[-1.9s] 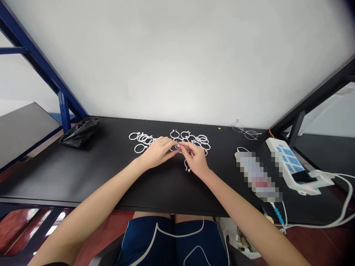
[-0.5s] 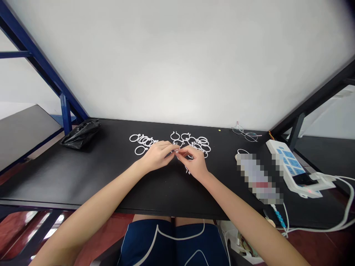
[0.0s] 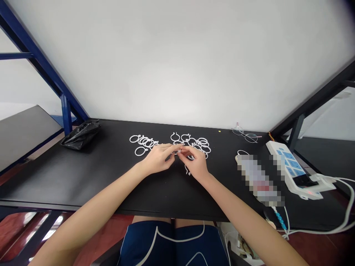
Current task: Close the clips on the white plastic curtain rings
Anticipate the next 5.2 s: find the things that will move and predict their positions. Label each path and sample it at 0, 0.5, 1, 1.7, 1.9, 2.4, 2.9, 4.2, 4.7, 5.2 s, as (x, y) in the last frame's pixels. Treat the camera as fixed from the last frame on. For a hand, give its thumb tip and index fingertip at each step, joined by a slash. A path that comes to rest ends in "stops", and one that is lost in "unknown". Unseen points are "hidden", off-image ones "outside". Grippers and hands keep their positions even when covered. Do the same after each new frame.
white plastic curtain ring: (177, 151) (178, 151) (175, 154) (175, 152) (173, 151) (172, 150) (175, 147) (146, 139) (143, 140) (141, 140)
left hand: (172, 154)/(184, 145) (179, 160)/(185, 144) (184, 161)/(183, 153) (181, 158)/(181, 153) (181, 154)/(180, 152) (179, 148)/(178, 157) (171, 146)/(168, 153) (152, 135)/(151, 138) (160, 136)/(160, 138) (171, 145)/(172, 147)
right hand: (179, 153)/(178, 149) (180, 152)/(180, 153) (179, 152)/(181, 153) (179, 152)/(180, 152) (179, 152)/(179, 151) (179, 151)/(179, 151) (180, 149)/(181, 152) (178, 155)/(174, 152) (180, 157)/(175, 157) (180, 156)/(176, 160)

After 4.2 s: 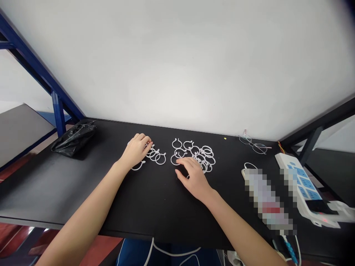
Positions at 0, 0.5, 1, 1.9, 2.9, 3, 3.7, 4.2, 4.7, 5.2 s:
white plastic curtain ring: (144, 147) (141, 149) (137, 152) stops
white plastic curtain ring: (175, 160) (176, 164) (178, 165) (184, 162) (180, 178) (178, 180) (181, 176) stops
left hand: (151, 142)/(150, 145) (160, 146)/(160, 149) (172, 158)/(173, 160) (179, 168)/(186, 161) (186, 183)/(189, 171) (186, 181)/(186, 176) (179, 172)/(172, 183) (176, 175)/(171, 182) (176, 175)/(170, 182) (176, 174)/(168, 182)
right hand: (179, 169)/(175, 165) (182, 170)/(176, 170) (181, 169)/(177, 173) (184, 171)/(182, 168) (189, 174)/(192, 188) (185, 178)/(187, 190) (186, 173)/(185, 188) stops

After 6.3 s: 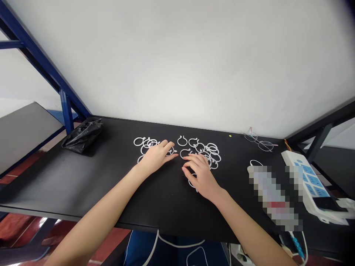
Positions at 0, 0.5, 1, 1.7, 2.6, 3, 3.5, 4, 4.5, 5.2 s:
white plastic curtain ring: (169, 151) (168, 152) (165, 156) (163, 164) stops
white plastic curtain ring: (185, 154) (183, 158) (184, 165) (184, 167) (180, 169) (181, 170) (187, 168) (187, 166) (185, 169) (183, 172)
left hand: (176, 154)/(172, 148) (171, 154)/(168, 151) (170, 149)/(166, 153) (172, 149)/(168, 154) (187, 167)/(172, 171) (189, 176)/(177, 173) (191, 167)/(183, 175) (189, 163)/(182, 175) (186, 160)/(178, 173) (186, 161)/(176, 174)
right hand: (185, 168)/(183, 169) (184, 169)/(182, 169) (182, 171)/(183, 172) (182, 172)/(184, 178) (193, 164)/(192, 162) (190, 166)/(193, 176) (189, 168)/(194, 178) (187, 169)/(186, 176) (187, 170)/(190, 178) (186, 172)/(190, 182)

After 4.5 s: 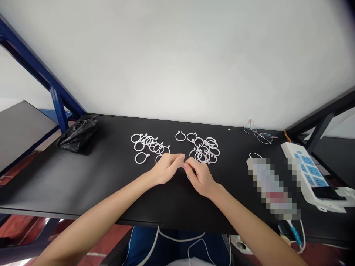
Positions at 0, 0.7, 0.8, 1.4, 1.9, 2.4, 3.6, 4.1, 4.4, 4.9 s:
white plastic curtain ring: (183, 164) (181, 167) (181, 167) (182, 168) (183, 165) (180, 161) (165, 146) (163, 147) (166, 165) (166, 165)
left hand: (184, 155)/(177, 168) (184, 156)/(174, 170) (184, 156)/(174, 170) (185, 157)/(173, 169) (185, 156)/(175, 170) (185, 150)/(179, 169) (165, 137)/(178, 150) (167, 142)/(168, 146) (165, 140)/(171, 144) (166, 142)/(174, 145)
right hand: (185, 165)/(188, 173) (184, 168)/(189, 177) (184, 167)/(188, 177) (184, 167)/(187, 177) (184, 166)/(186, 174) (183, 167)/(186, 176) (178, 174)/(189, 183) stops

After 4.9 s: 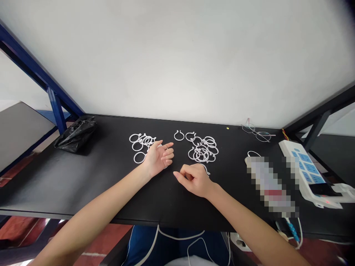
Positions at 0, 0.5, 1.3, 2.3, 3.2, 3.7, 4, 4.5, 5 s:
white plastic curtain ring: hidden hidden (195, 164) (186, 158) (182, 158) (183, 154) (185, 156) stops
left hand: (165, 141)/(172, 144) (165, 139)/(178, 144) (168, 138)/(180, 145) (177, 142)/(184, 153) (177, 145)/(181, 150) (185, 165)/(190, 149) (190, 168)/(192, 149) (191, 165)/(194, 156) (189, 164)/(193, 153)
right hand: (176, 173)/(187, 181) (171, 194)/(184, 199) (174, 171)/(181, 178) (184, 161)/(182, 164) (183, 165)/(178, 166) (185, 159)/(188, 161) (188, 154)/(194, 155) (186, 159)/(191, 157) (186, 157)/(191, 156)

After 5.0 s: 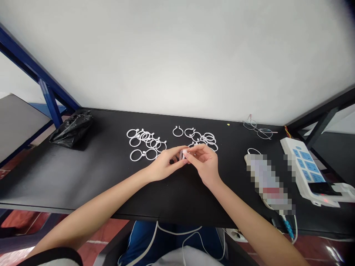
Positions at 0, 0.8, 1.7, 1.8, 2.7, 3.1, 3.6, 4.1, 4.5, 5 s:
white plastic curtain ring: (183, 154) (171, 158) (170, 163) (170, 163) (157, 137) (159, 142) hidden hidden hidden hidden
white plastic curtain ring: (177, 132) (177, 132) (177, 132) (177, 132) (177, 132) (177, 132) (177, 132) (181, 131) (178, 127) (185, 142)
left hand: (187, 161)/(192, 150) (172, 154)/(175, 160) (171, 156)/(173, 165) (172, 155)/(174, 165) (155, 131)/(166, 135) (156, 135)/(163, 135) (175, 138)/(179, 143) (183, 140)/(185, 142) (177, 136)/(180, 138) (180, 142)/(181, 135)
right hand: (184, 154)/(189, 153) (179, 163)/(185, 173) (176, 169)/(182, 177) (177, 169)/(182, 177) (179, 159)/(178, 158) (176, 163)/(174, 158) (176, 162)/(174, 158) (177, 162)/(175, 158) (177, 162)/(175, 157) (189, 153)/(191, 139)

